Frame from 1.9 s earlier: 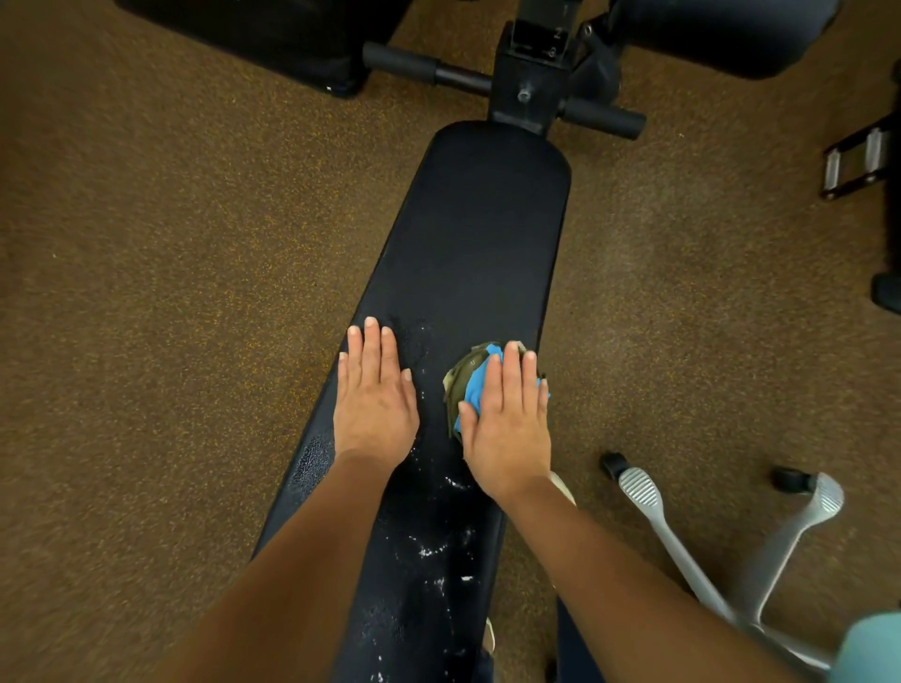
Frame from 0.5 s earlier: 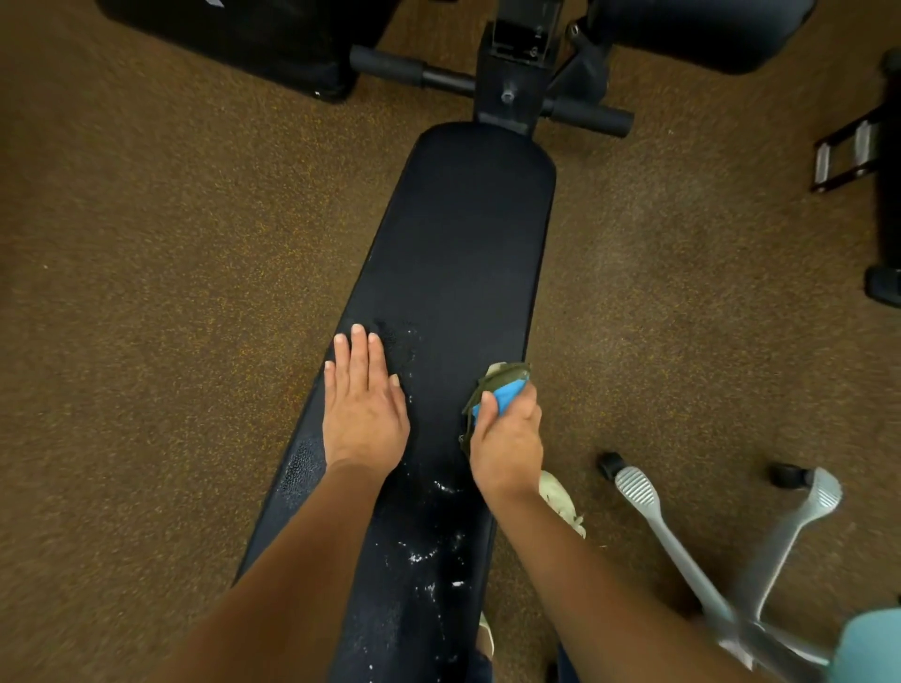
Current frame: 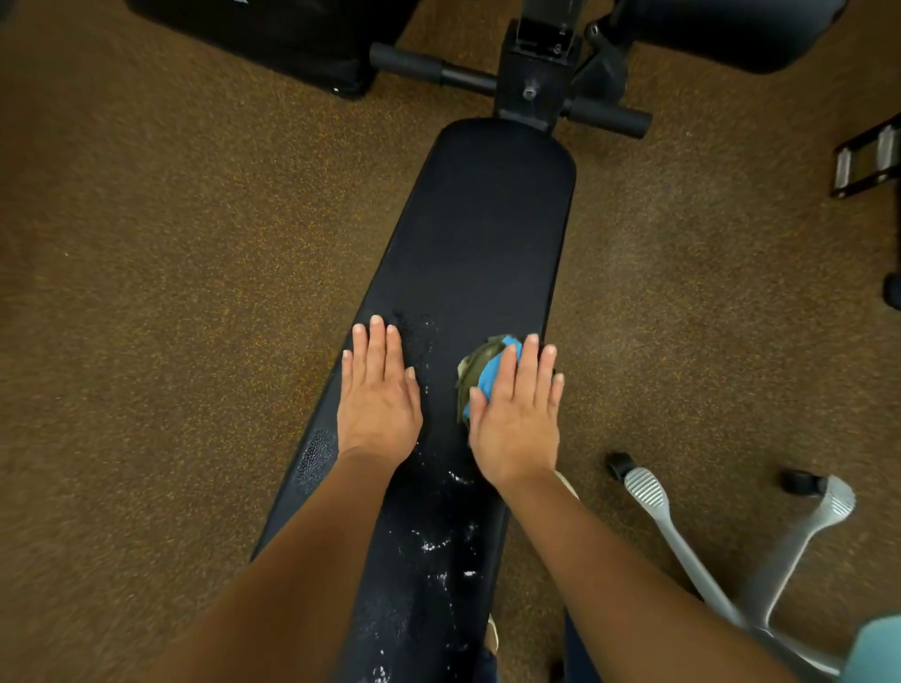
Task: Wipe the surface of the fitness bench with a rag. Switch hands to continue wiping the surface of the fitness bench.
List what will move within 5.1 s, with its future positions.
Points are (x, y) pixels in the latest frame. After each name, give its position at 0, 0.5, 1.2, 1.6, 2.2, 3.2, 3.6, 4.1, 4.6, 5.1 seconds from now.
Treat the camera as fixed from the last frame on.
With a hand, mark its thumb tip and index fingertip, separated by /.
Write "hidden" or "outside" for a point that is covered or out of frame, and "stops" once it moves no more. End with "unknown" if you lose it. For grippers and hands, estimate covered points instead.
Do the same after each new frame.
blue and camouflage rag: (504, 383) (475, 391) (463, 368) (451, 371) (458, 376) (435, 400) (428, 392) (404, 388) (384, 364) (403, 355)
left hand: (404, 367)/(382, 328) (403, 368)/(383, 329) (391, 380)/(376, 340) (380, 381)/(370, 342) (371, 388)/(368, 344) (381, 375)/(365, 338) (473, 412)/(464, 371) (441, 400)/(420, 354) (434, 369)/(404, 318) (450, 366)/(425, 319)
right hand: (481, 389)/(517, 351) (433, 408)/(455, 358) (425, 384)/(443, 329) (418, 387)/(433, 333) (439, 389)/(438, 336) (483, 377)/(503, 329) (491, 381)/(506, 339) (485, 381)/(506, 340) stops

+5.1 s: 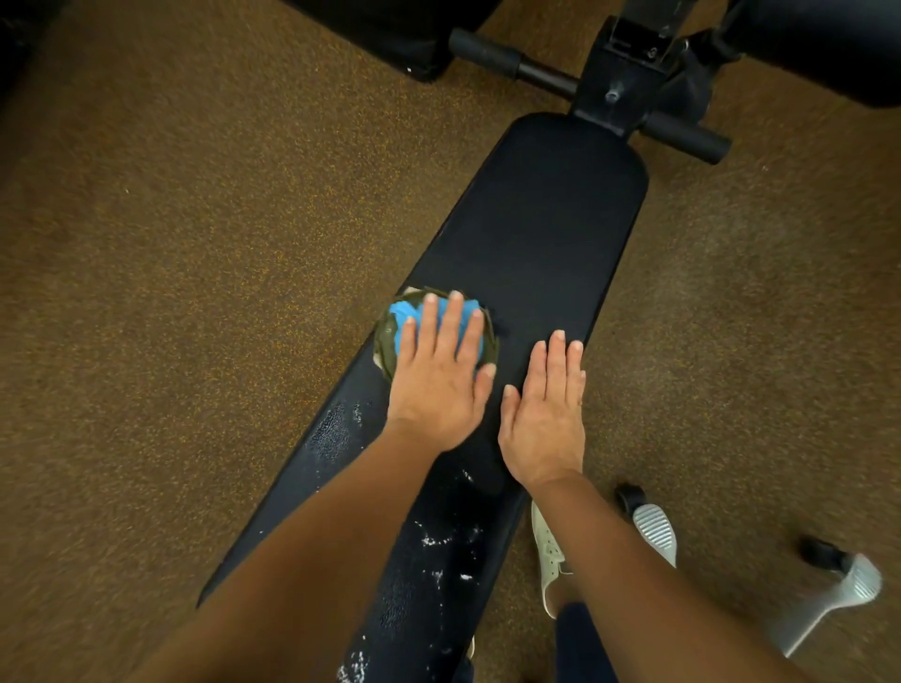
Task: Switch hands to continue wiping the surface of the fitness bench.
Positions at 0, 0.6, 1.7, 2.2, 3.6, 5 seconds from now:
blue and camouflage rag: (436, 342) (433, 311) (410, 316) (411, 331) (444, 265) (382, 357)
left hand: (483, 362)/(465, 310) (466, 321)/(454, 269) (441, 313)/(412, 277) (450, 332)/(414, 295) (468, 264)/(436, 228) (413, 355)/(374, 327)
right hand: (513, 385)/(544, 348) (514, 387)/(544, 349) (514, 386)/(546, 347) (500, 371)/(535, 330) stops

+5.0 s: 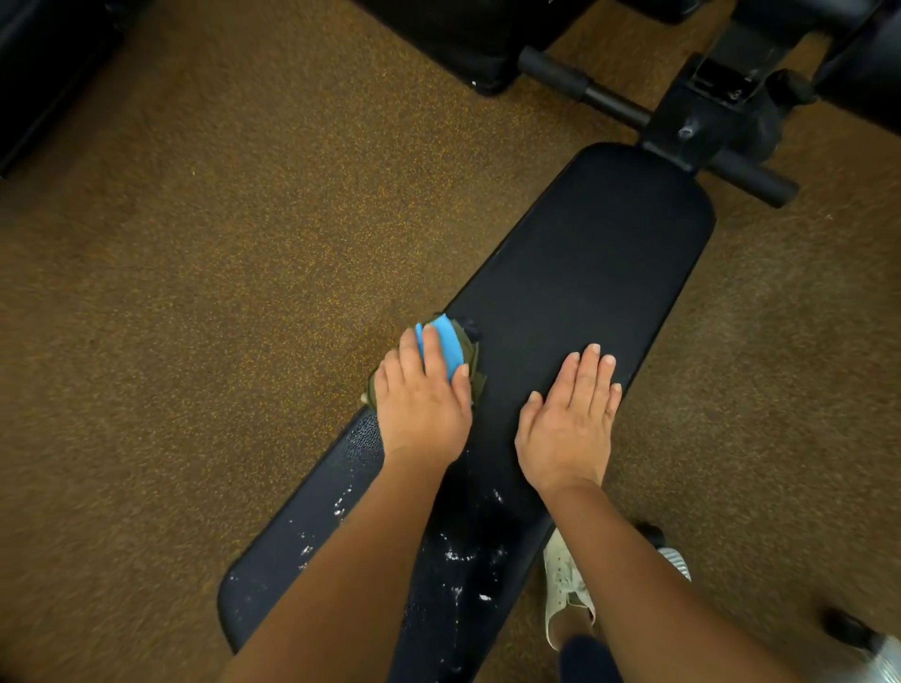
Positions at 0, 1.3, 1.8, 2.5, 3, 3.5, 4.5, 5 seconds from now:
blue and camouflage rag: (427, 366) (404, 414) (373, 427) (384, 406) (400, 424) (404, 425) (416, 430) (433, 425)
left hand: (457, 368)/(421, 336) (447, 420)/(414, 376) (406, 426)/(370, 393) (417, 376)/(386, 352) (434, 378)/(390, 351) (440, 395)/(398, 359) (459, 441)/(444, 385) (474, 440)/(478, 384)

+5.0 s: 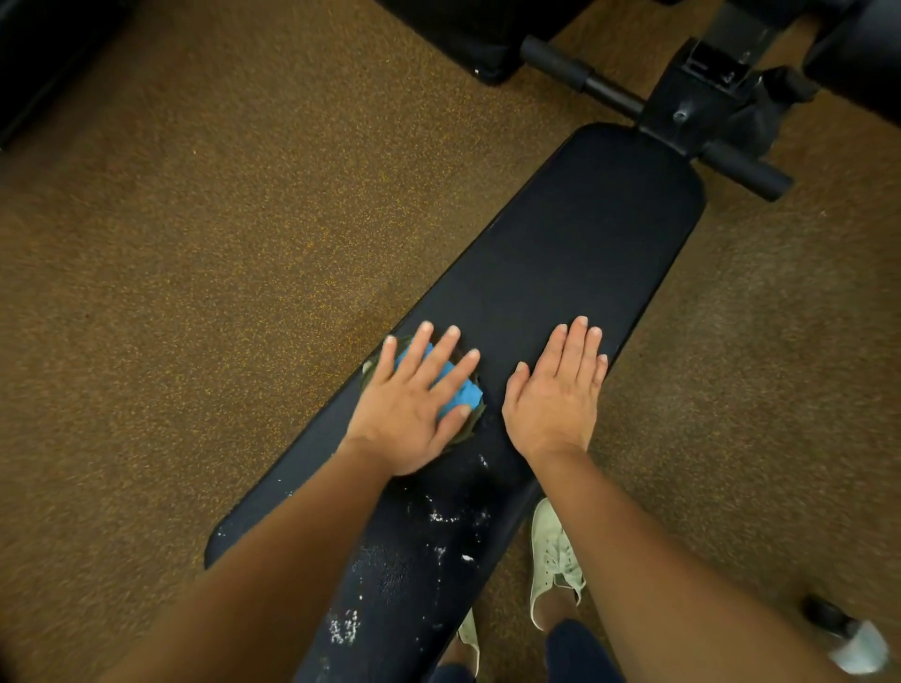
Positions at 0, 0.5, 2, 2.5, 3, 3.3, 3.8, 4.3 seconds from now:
blue and camouflage rag: (422, 390) (438, 384) (450, 406) (451, 405) (379, 425) (368, 421) (413, 389) (441, 390)
left hand: (462, 406)/(467, 352) (472, 392)/(470, 337) (492, 410)/(461, 361) (490, 415)/(464, 362) (402, 430)/(374, 382) (398, 405)/(353, 383) (451, 384)/(411, 345) (447, 389)/(429, 341)

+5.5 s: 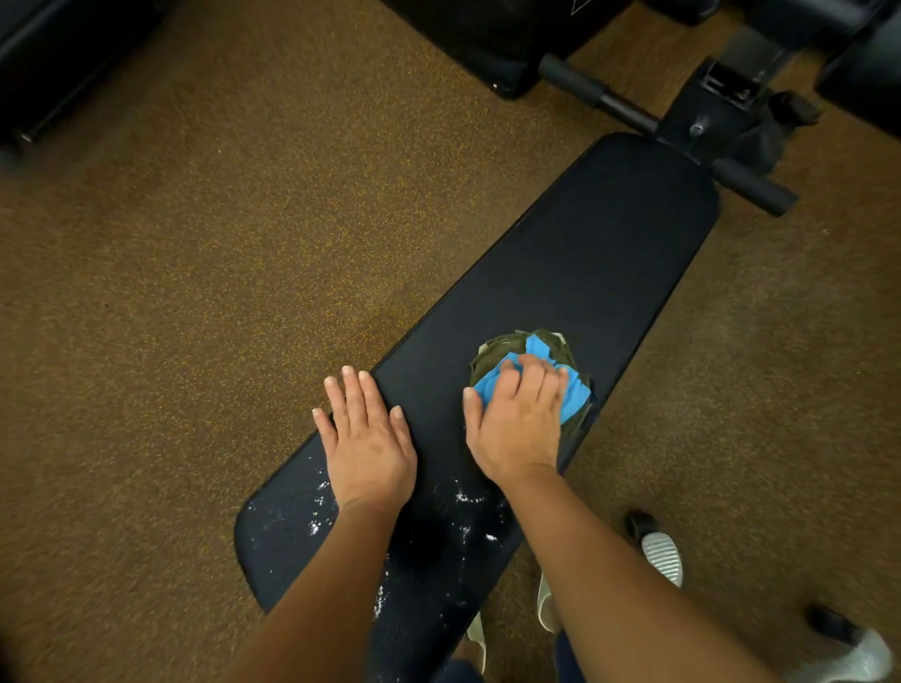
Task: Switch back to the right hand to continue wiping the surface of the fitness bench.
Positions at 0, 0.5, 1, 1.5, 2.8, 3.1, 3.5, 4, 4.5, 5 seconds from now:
blue and camouflage rag: (529, 386) (549, 380) (577, 359) (599, 345) (574, 401) (561, 395) (549, 407) (540, 433) (509, 471) (542, 440)
right hand: (473, 392)/(514, 373) (501, 383)/(543, 344) (535, 362)/(579, 324) (569, 339)/(626, 318) (540, 388)/(605, 383) (524, 389)/(584, 364) (506, 402)/(562, 369) (499, 418)/(560, 395) (465, 450)/(517, 421) (506, 420)/(559, 404)

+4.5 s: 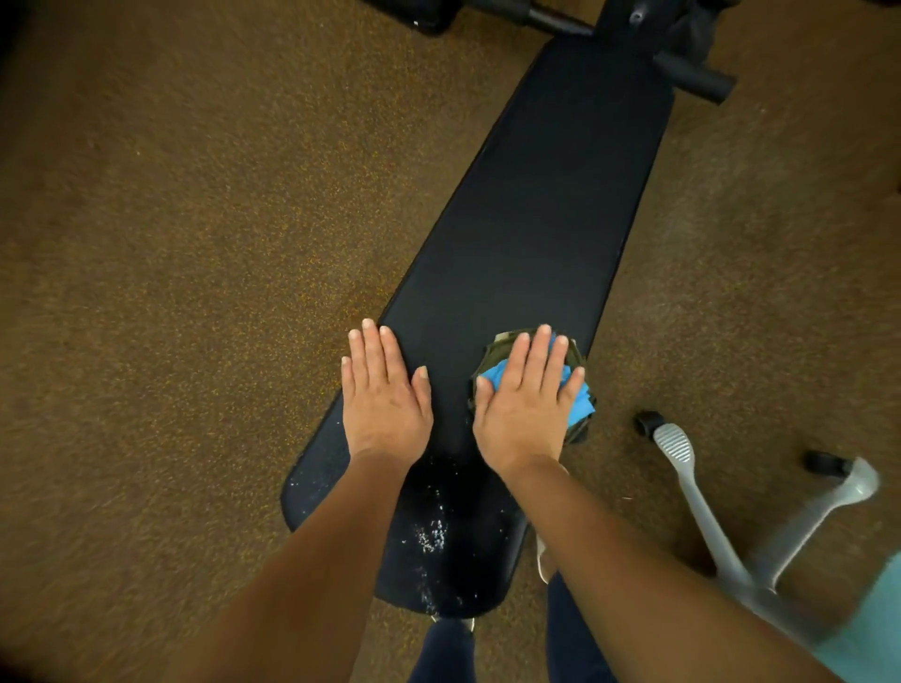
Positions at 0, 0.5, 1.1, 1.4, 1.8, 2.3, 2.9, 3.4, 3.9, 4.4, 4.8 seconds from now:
blue and camouflage rag: (531, 387) (554, 353) (569, 325) (553, 375) (555, 385) (555, 387) (546, 392) (523, 446) (524, 443) (516, 434) (507, 434)
left hand: (415, 369)/(378, 333) (416, 370)/(377, 333) (415, 370)/(378, 332) (416, 369)/(377, 333) (417, 370)/(377, 333) (416, 369)/(377, 333) (414, 371)/(377, 333) (414, 381)/(380, 342) (410, 401)/(378, 356) (408, 405)/(377, 360) (405, 408)/(376, 360)
right hand: (486, 378)/(527, 341) (517, 342)/(562, 316) (550, 314)/(606, 299) (532, 366)/(586, 349) (533, 378)/(585, 359) (539, 370)/(595, 362) (529, 382)/(580, 377) (478, 449)/(523, 411) (483, 442)/(534, 403) (467, 419)/(517, 383) (454, 425)/(497, 382)

